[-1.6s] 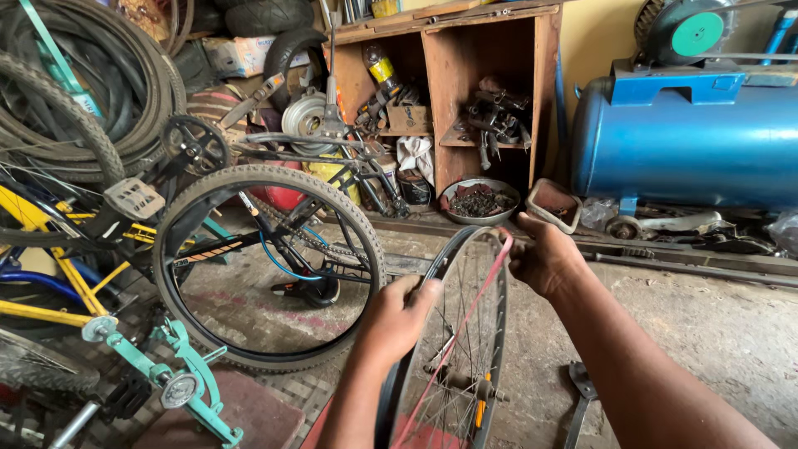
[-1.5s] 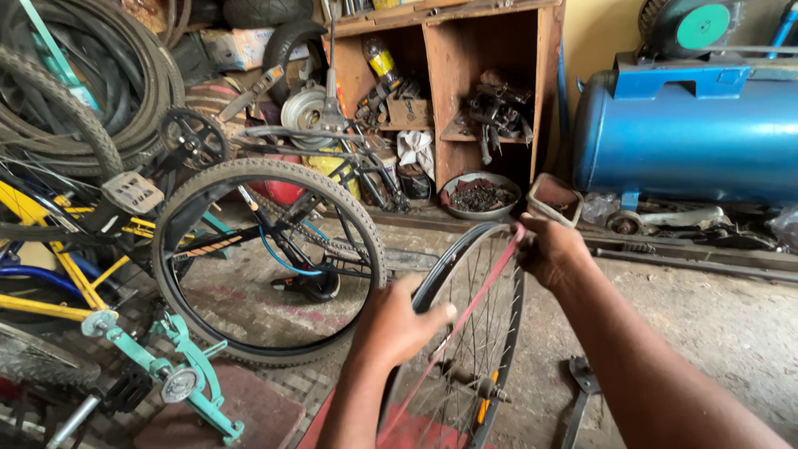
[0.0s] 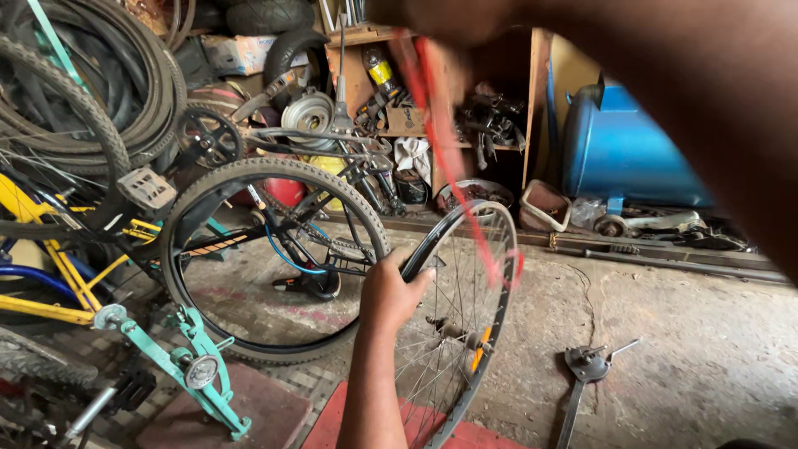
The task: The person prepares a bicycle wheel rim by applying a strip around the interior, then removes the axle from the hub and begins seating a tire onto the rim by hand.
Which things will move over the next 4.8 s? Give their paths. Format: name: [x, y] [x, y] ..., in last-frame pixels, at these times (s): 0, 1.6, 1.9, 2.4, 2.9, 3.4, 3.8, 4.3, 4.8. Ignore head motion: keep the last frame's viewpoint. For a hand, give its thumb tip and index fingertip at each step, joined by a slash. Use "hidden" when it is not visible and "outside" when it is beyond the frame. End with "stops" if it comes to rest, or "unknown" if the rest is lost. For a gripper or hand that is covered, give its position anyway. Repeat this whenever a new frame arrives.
spoked bicycle wheel with orange reflector: [454, 334] hidden [452, 351] [467, 354] [482, 357] [500, 361] [518, 353] [515, 357] [507, 351]
red rim strip: hidden outside [160, 329] outside outside outside outside hidden hidden
dark old spoke: hidden hidden hidden hidden hidden hidden hidden [685, 160] [596, 192]
left hand: [437, 270]/[410, 253] outside/[35, 368] [89, 245]/[118, 266] unknown

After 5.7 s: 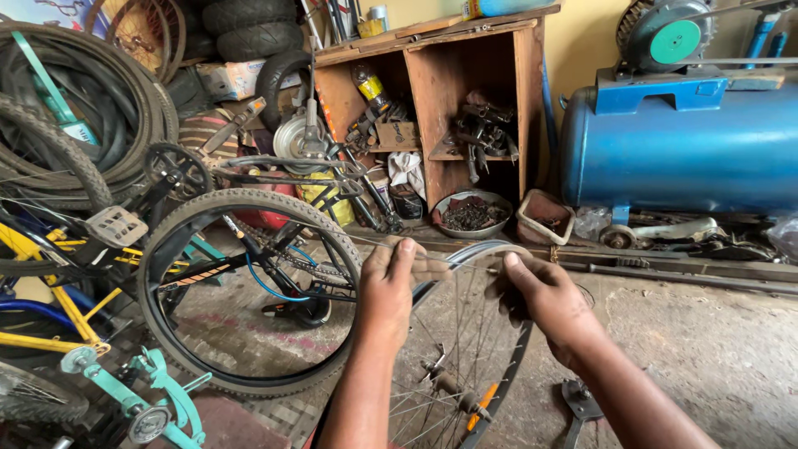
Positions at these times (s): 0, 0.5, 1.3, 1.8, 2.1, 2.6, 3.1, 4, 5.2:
left hand: [407, 239]/[422, 252] [401, 244]/[414, 255] [421, 251]/[432, 251] [423, 251]/[429, 250] [413, 253]/[420, 248] [419, 251]/[421, 261] [416, 249]/[416, 263] [412, 250]/[422, 242] [419, 247]/[423, 253]
right hand: [505, 262]/[492, 278] [491, 270]/[487, 291] [488, 273]/[488, 300] [477, 272]/[478, 296] [474, 275]/[473, 298] [476, 272]/[474, 295] [472, 276]/[472, 302] [456, 292]/[468, 318] [456, 301]/[462, 302]

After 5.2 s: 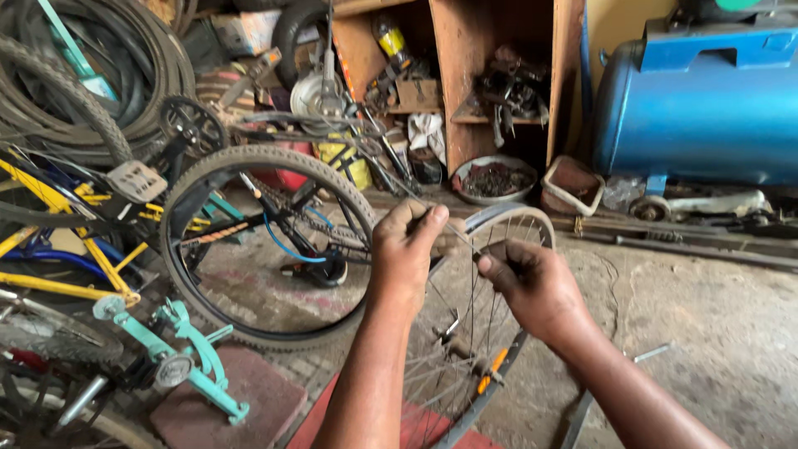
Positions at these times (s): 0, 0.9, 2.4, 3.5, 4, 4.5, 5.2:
spoked bicycle wheel with orange reflector: [464, 353] [464, 353] [483, 348] [435, 355] hidden hidden [417, 345]
left hand: [441, 208]/[445, 215] [449, 206]/[452, 208] [493, 198]/[498, 193] outside outside outside [349, 266]/[347, 263]
right hand: [478, 266]/[483, 268] [479, 262]/[480, 281] [590, 230]/[595, 216] [384, 219]/[382, 224] unknown

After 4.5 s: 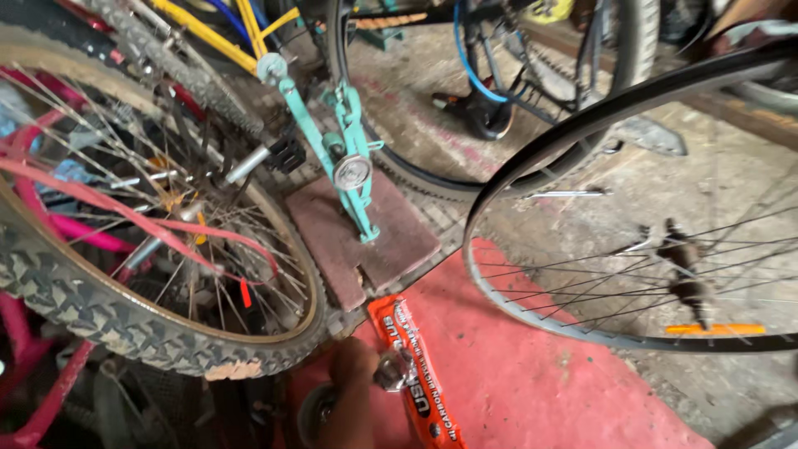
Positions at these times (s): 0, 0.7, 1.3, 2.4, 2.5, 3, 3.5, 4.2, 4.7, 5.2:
spoked bicycle wheel with orange reflector: hidden [762, 284] outside outside outside outside outside outside outside outside
shiny silver spoke: hidden [729, 128] outside outside outside outside outside hidden hidden hidden
left hand: [369, 353]/[361, 356] [736, 116]/[720, 110] outside unknown

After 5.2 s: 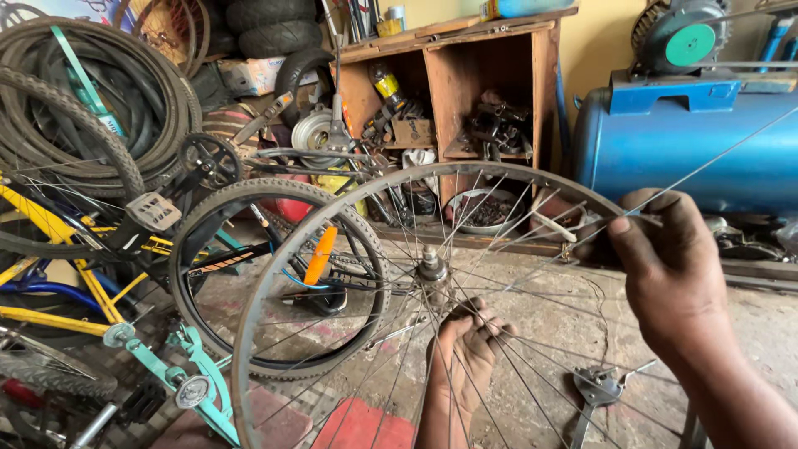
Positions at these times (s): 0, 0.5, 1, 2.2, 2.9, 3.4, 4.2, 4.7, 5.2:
spoked bicycle wheel with orange reflector: [434, 282] [447, 280] [422, 271] [457, 295] [462, 292] [461, 295] [449, 265] [454, 270] [456, 274]
shiny silver spoke: [680, 183] [590, 141] [721, 165] [550, 269] [550, 272] [546, 259] hidden hidden hidden
left hand: [468, 317]/[479, 304] [475, 321]/[489, 313] [438, 296]/[438, 309] [472, 332]/[472, 336] [482, 337]/[479, 330] [482, 338]/[481, 339] [459, 297]/[451, 314] [423, 302]/[466, 309] [405, 313]/[464, 311]
right hand: [617, 222]/[624, 210] [546, 198]/[547, 187] [647, 193]/[650, 183] [500, 297]/[501, 284] [500, 299]/[501, 282] [515, 284]/[506, 271] [734, 203]/[714, 185] [484, 337]/[491, 317] [475, 350]/[514, 294]

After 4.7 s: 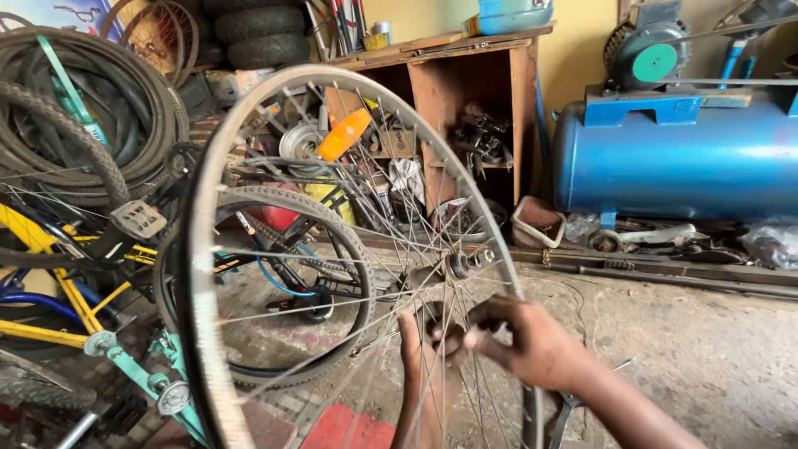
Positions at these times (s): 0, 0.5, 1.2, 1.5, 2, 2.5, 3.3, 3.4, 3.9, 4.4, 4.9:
spoked bicycle wheel with orange reflector: [436, 274] [438, 278] [509, 239] [489, 243] [440, 271] [415, 280] [417, 280] [420, 279] [426, 268] [464, 268] [489, 377]
shiny silver spoke: hidden hidden [586, 292] [537, 304] [494, 313] [520, 391] [484, 333] [487, 336] [482, 308] hidden hidden
left hand: [407, 306]/[448, 312] [389, 317]/[446, 314] [316, 337]/[314, 329] [504, 361]/[475, 318] [472, 341]/[454, 315] [452, 333]/[437, 318] [458, 335]/[416, 308] [456, 337]/[414, 310] [440, 326]/[429, 313] [506, 323]/[487, 314] [488, 372]/[490, 382]
right hand: [464, 339]/[471, 319] [455, 351]/[494, 297] [511, 288]/[549, 266] [499, 287]/[519, 287] [496, 313]/[497, 306] [475, 351]/[484, 346] [478, 352]/[489, 329] [481, 352]/[490, 342] [479, 320]/[497, 340] [638, 240]/[629, 235] [518, 275]/[517, 275]

